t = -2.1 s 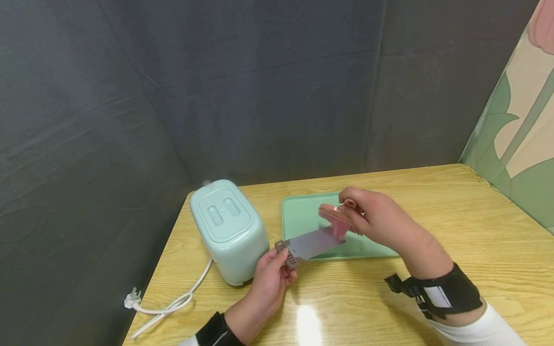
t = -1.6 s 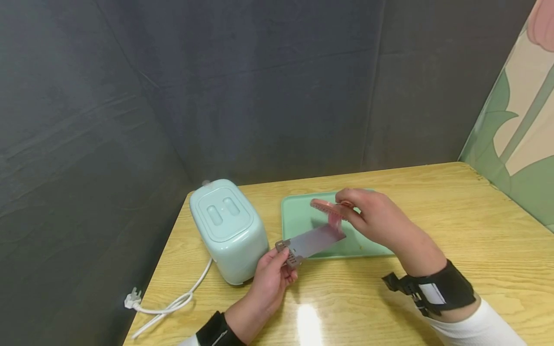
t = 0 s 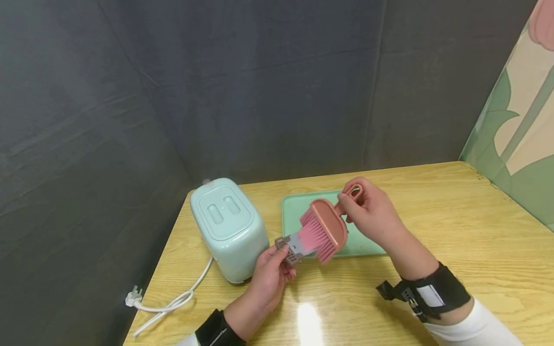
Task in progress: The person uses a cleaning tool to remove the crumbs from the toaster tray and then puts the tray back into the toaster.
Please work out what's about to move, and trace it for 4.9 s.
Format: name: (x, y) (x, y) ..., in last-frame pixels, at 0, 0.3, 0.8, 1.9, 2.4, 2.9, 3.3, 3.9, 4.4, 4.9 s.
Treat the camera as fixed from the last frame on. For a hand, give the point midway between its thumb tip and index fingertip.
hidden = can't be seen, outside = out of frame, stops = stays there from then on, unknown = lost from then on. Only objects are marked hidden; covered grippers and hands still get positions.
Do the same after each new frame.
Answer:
pink hand brush: (328, 223) (339, 219) (345, 218) (356, 213) (342, 204) (321, 225) (321, 230) (341, 225) (334, 221) (330, 198)
metal crumb tray: (299, 245) (307, 241) (309, 240) (308, 235) (304, 238) (290, 250) (291, 250) (310, 245) (309, 240) (307, 234)
right hand: (347, 197) (356, 193) (359, 193) (377, 181) (369, 178) (344, 194) (337, 201) (347, 198) (333, 215) (354, 195)

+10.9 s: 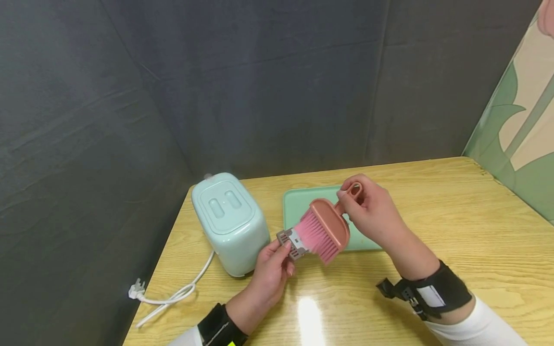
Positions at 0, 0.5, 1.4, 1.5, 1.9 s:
pink hand brush: (329, 224) (342, 215) (335, 193) (333, 196) hidden
metal crumb tray: (295, 242) (305, 235) (311, 231) (311, 233) hidden
right hand: (347, 194) (355, 189) (351, 192) (359, 186) unknown

